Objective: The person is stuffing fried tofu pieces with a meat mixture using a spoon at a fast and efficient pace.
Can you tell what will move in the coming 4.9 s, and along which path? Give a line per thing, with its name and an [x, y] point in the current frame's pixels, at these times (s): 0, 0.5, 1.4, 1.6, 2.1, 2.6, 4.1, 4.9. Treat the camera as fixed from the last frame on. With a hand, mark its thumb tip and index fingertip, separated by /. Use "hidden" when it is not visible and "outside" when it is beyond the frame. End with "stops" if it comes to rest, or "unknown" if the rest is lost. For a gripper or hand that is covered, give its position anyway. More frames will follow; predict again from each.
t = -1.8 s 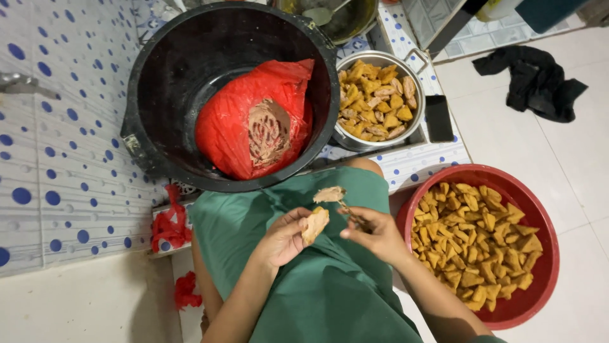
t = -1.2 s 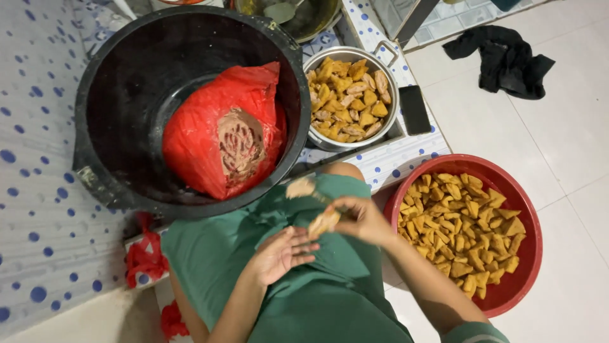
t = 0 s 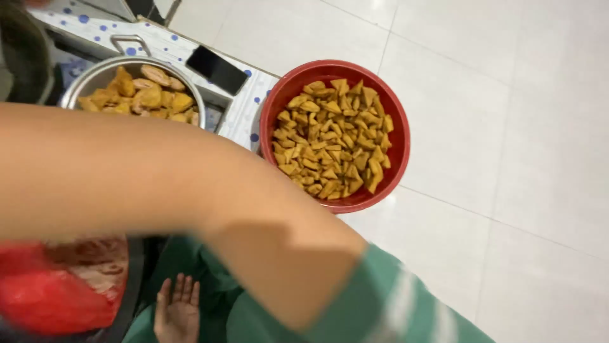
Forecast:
gold metal spoon: hidden hidden [202, 41] [236, 32] [323, 118] [331, 113] [176, 298] [175, 301]
fried tofu piece: hidden hidden hidden hidden hidden [325, 128] [175, 326] [192, 323]
left hand: [159, 291]/[168, 277] [149, 294]/[165, 278] [155, 294]/[170, 282] [152, 293]/[168, 280] [155, 292]/[167, 279] [154, 293]/[167, 280] [191, 328]/[167, 315] [190, 316]/[187, 306]

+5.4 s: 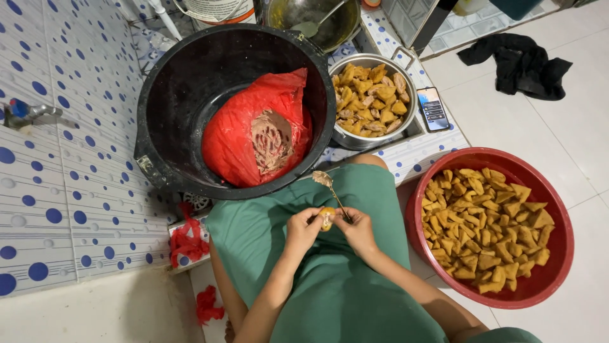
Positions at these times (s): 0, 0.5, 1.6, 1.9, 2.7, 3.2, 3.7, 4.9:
gold metal spoon: [335, 195] [329, 194] [327, 189] [319, 162] [268, 121] [265, 121] [277, 126] [328, 205]
fried tofu piece: [326, 218] [328, 219] [325, 215] [314, 205] [300, 195] [299, 195] [298, 198] [308, 204]
left hand: [322, 216]/[324, 211] [324, 215]/[325, 209] [320, 215]/[319, 211] [312, 208]/[310, 203] [301, 201]/[299, 199] [298, 202]/[297, 199] [298, 202]/[294, 197] [299, 205]/[299, 207]
right hand: [329, 216]/[332, 213] [328, 215]/[331, 209] [329, 209]/[330, 199] [329, 177]/[327, 171] [274, 124]/[262, 118] [282, 126]/[264, 118] [281, 129]/[279, 119] [352, 226]/[342, 213]

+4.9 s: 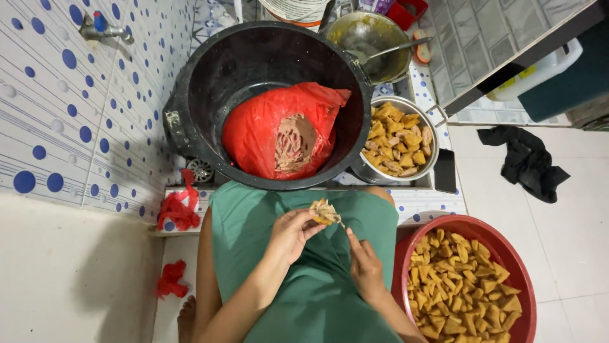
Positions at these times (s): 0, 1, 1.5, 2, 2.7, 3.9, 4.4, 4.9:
gold metal spoon: [339, 221] [363, 232] [348, 249] [356, 248] [354, 245] [360, 234] [360, 229] [349, 228]
fried tofu piece: [322, 213] [309, 207] [321, 229] [313, 225] [316, 230] [314, 237] [326, 250] [335, 257]
left hand: [312, 212]/[312, 214] [300, 209]/[300, 209] [319, 230]/[317, 224] [313, 222]/[313, 217] [314, 228]/[315, 220] [316, 231]/[319, 224] [328, 245]/[332, 239] [333, 247]/[337, 247]
right hand: [353, 249]/[350, 233] [376, 255]/[368, 239] [368, 263]/[356, 260] [381, 266]/[367, 254] [377, 268]/[364, 252] [380, 261]/[365, 244] [365, 250]/[361, 239] [351, 255]/[350, 242]

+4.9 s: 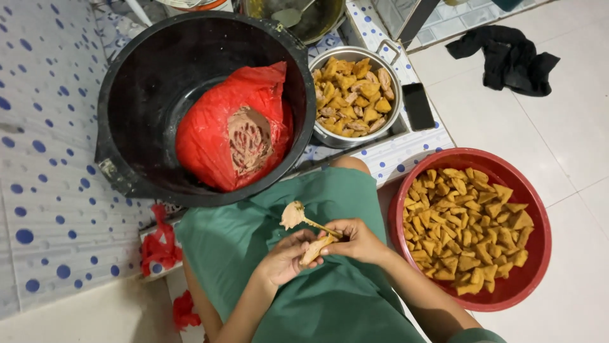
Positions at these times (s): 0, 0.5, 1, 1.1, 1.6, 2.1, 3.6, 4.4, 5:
gold metal spoon: [312, 223] [348, 121] [355, 52] [357, 52] [470, 154] [444, 211] [347, 212] [349, 213] [346, 219]
fried tofu piece: [317, 249] [343, 145] [349, 66] stops
fried tofu piece: hidden hidden hidden hidden hidden [433, 223] [332, 242] stops
left hand: [308, 243]/[315, 239] [288, 210]/[292, 207] [284, 201]/[289, 198] [284, 200]/[289, 198] [280, 208]/[286, 202] [280, 208]/[285, 205] [324, 233]/[329, 226] [331, 250]/[329, 232] [327, 242]/[329, 232]
right hand: [322, 251]/[318, 237] [347, 140]/[348, 132] [351, 65]/[362, 59] [351, 67]/[362, 64] [446, 164]/[455, 175] [426, 222]/[440, 231] [331, 244]/[339, 237] [333, 245]/[339, 239] [332, 238]/[335, 232]

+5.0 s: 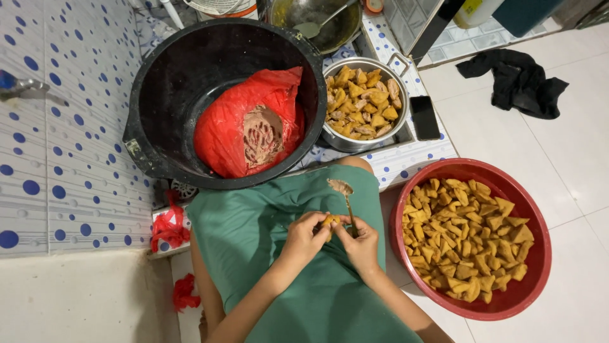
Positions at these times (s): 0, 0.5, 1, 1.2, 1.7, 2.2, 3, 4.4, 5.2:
gold metal spoon: [348, 205] [337, 198] [328, 187] [318, 177] [275, 124] [277, 120] [283, 138] [270, 134] [311, 195]
fried tofu piece: [329, 224] [325, 224] [314, 216] [304, 207] [284, 193] [279, 189] [278, 189] [277, 188] [288, 192]
left hand: [328, 226]/[331, 216] [322, 219]/[324, 214] [311, 215]/[308, 211] [300, 209]/[299, 203] [284, 199]/[282, 194] [278, 195]/[276, 190] [276, 195]/[275, 190] [274, 189]/[273, 186] [281, 194]/[281, 195]
right hand: [333, 222]/[337, 217] [330, 217]/[330, 213] [320, 209]/[321, 205] [312, 197]/[316, 190] [292, 126]/[286, 125] [288, 124]/[289, 120] [288, 136]/[291, 137] [287, 133]/[280, 134] [328, 216]/[318, 200]

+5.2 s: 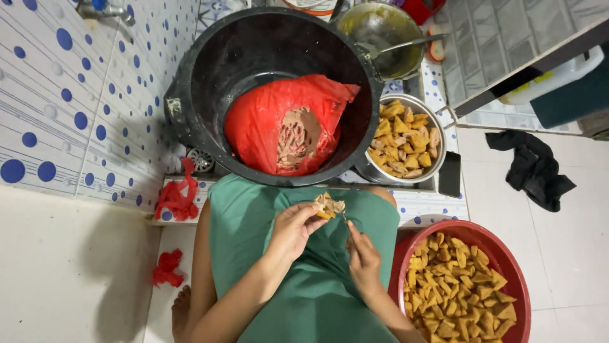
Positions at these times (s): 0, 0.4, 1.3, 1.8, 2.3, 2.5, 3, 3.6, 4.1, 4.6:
gold metal spoon: [344, 216] [344, 227] [351, 225] [351, 232] [346, 214] [345, 214] [343, 214] [336, 227] [342, 223] [354, 212]
fried tofu piece: [324, 207] [328, 215] [314, 204] [320, 218] [321, 217] [325, 218] [325, 221] [310, 202] [317, 211] [320, 222]
left hand: [317, 206]/[317, 207] [317, 214]/[322, 214] [309, 209]/[306, 202] [314, 216]/[312, 211] [314, 214]/[314, 210] [318, 214]/[319, 214] [317, 216]/[319, 217] [302, 205]/[302, 202] [310, 208]/[311, 205] [314, 220]/[315, 214]
right hand: [353, 241]/[351, 224] [357, 251]/[355, 237] [372, 242]/[360, 232] [378, 248]/[362, 237] [364, 236]/[357, 222] [355, 237]/[351, 222] [355, 237]/[351, 222] [351, 251]/[347, 235] [362, 242]/[352, 229] [370, 238]/[360, 221]

